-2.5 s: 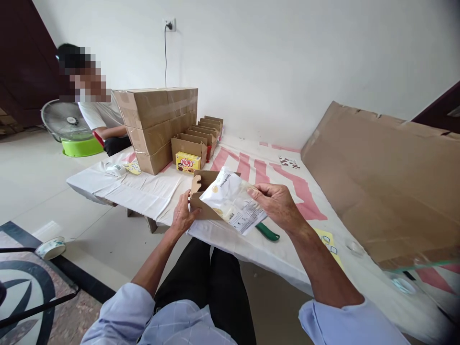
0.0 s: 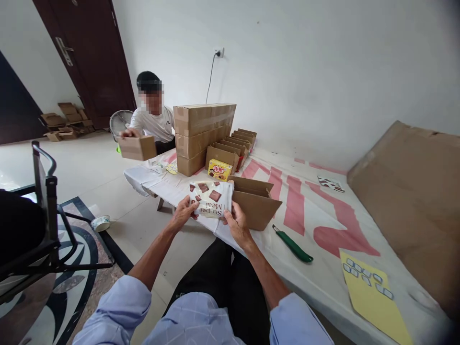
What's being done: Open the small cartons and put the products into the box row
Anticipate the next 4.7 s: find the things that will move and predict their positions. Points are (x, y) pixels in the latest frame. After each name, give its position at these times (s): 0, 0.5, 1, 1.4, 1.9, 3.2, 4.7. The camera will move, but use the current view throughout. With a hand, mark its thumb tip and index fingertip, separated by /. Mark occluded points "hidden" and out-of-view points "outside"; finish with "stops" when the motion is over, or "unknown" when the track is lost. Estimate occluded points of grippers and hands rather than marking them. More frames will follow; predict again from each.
white Super Meal snack pouch: (211, 198) (213, 198) (218, 172) (220, 166) (218, 170) (214, 221) (219, 208)
small open brown carton: (253, 202) (253, 202) (253, 202) (253, 202) (253, 202) (253, 202) (274, 206)
left hand: (202, 202)/(198, 202) (206, 201)/(202, 199) (206, 172)/(204, 173) (207, 168)/(204, 170) (207, 170)/(203, 173) (203, 220)/(204, 217) (208, 205)/(210, 202)
right hand: (222, 209)/(223, 201) (223, 208)/(224, 204) (231, 183)/(229, 177) (232, 178)/(230, 173) (230, 178)/(229, 174) (226, 235)/(228, 229) (299, 225)/(296, 212)

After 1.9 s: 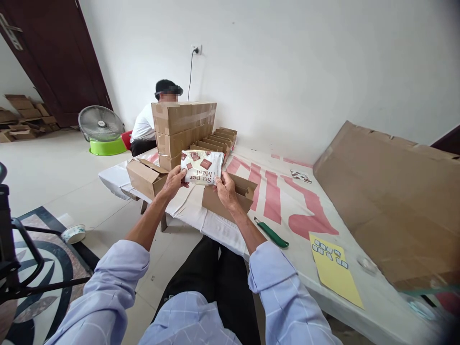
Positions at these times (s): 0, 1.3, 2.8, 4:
white Super Meal snack pouch: (201, 168) (200, 218) (204, 205) (202, 204)
small open brown carton: (234, 196) (234, 196) (254, 199) (239, 209)
left hand: (191, 169)/(187, 171) (189, 218)/(190, 216) (194, 203)/(195, 199) (230, 231)/(226, 197)
right hand: (214, 175)/(212, 171) (212, 231)/(214, 225) (276, 215)/(274, 203) (247, 211)/(243, 208)

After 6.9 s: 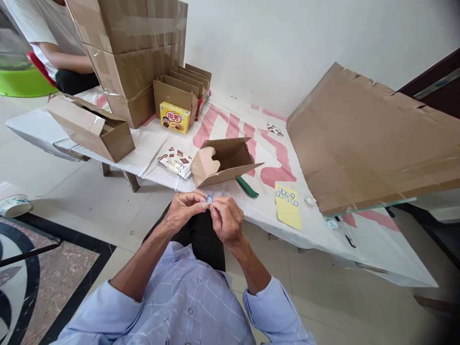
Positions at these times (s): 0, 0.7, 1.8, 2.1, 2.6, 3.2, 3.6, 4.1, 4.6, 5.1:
small blue-edged white sticker: (210, 199) (209, 202) (295, 210) (285, 202) (281, 202) (279, 202) (277, 202) (288, 199) stops
small blue-edged white sticker: (208, 199) (207, 202) (258, 229) (256, 230) (255, 228) (254, 229) (254, 228) (264, 217) (264, 221) (265, 220)
left hand: (210, 206)/(206, 208) (211, 206)/(206, 209) (261, 230)/(250, 232) (258, 230)/(249, 234) (257, 229)/(248, 232) (255, 229)/(247, 232) (257, 229)/(248, 232) (265, 217)/(259, 221) stops
right hand: (213, 206)/(208, 207) (209, 208)/(208, 209) (295, 212)/(290, 214) (285, 203)/(279, 205) (283, 203)/(277, 205) (279, 204)/(273, 207) (277, 205)/(271, 206) (274, 213)/(265, 214) (266, 221)/(260, 222) (270, 221)/(258, 221)

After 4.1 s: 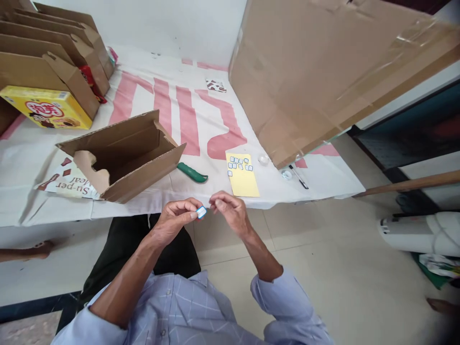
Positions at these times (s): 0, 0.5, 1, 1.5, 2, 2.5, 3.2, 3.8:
small blue-edged white sticker: (201, 212) (201, 217) (203, 215) (208, 221) (209, 226) (210, 220) (242, 174) (236, 172)
left hand: (200, 214)/(198, 218) (202, 217)/(200, 221) (203, 217)/(200, 220) (199, 221)/(207, 221) (199, 223)/(207, 224) (209, 221)/(206, 227) (211, 226)/(210, 227) (207, 224)/(208, 226)
right hand: (216, 199)/(210, 201) (205, 216)/(203, 217) (208, 215)/(201, 215) (210, 221)/(210, 222) (215, 228)/(207, 228) (214, 216)/(213, 221) (240, 174)/(241, 178) (234, 172)/(237, 175)

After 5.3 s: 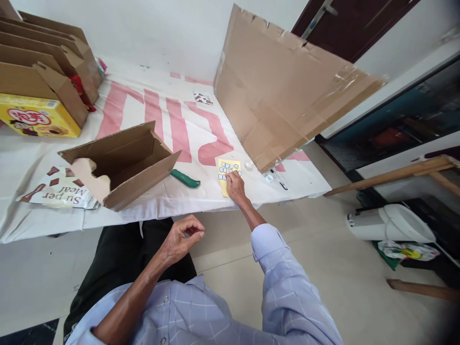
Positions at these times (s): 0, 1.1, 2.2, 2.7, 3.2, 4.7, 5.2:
white Super Meal snack pouch: (59, 189) (59, 189) (59, 189) (59, 189) (59, 189) (89, 190) (33, 157)
small open brown carton: (122, 167) (122, 165) (93, 227) (77, 252) (134, 215) outside outside
left hand: (203, 232)/(202, 234) (119, 199)/(75, 155) (81, 252)/(60, 190) (79, 249)/(71, 209) (109, 237)/(115, 195) (65, 209)/(81, 194) outside/(1, 165)
right hand: (227, 175)/(224, 178) (168, 171)/(176, 156) (158, 229)/(163, 179) (161, 225)/(164, 192) (174, 221)/(191, 180) (34, 134)/(45, 84) (52, 127)/(70, 132)

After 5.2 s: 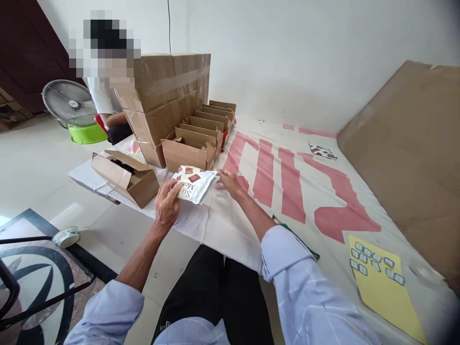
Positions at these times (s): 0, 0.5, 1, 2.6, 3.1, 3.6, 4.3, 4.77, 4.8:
white Super Meal snack pouch: (194, 183) (186, 172) (183, 174) (199, 148) (199, 148) (202, 149) (199, 146) stops
small brown carton with tape strip: (125, 178) (125, 178) (125, 178) (125, 178) (125, 178) (125, 178) (123, 173) (107, 175) (107, 175)
left hand: (174, 195)/(184, 184) (177, 192)/(179, 179) (189, 185)/(177, 170) (209, 156)/(193, 142) (205, 157)/(194, 143) (213, 167)/(207, 151) (128, 180)/(122, 170) (104, 179)/(95, 164) (104, 180)/(97, 165)
right hand: (211, 168)/(212, 170) (193, 176)/(194, 176) (204, 188)/(202, 181) (222, 208)/(218, 207) (222, 208)/(218, 207) (224, 206)/(219, 205) stops

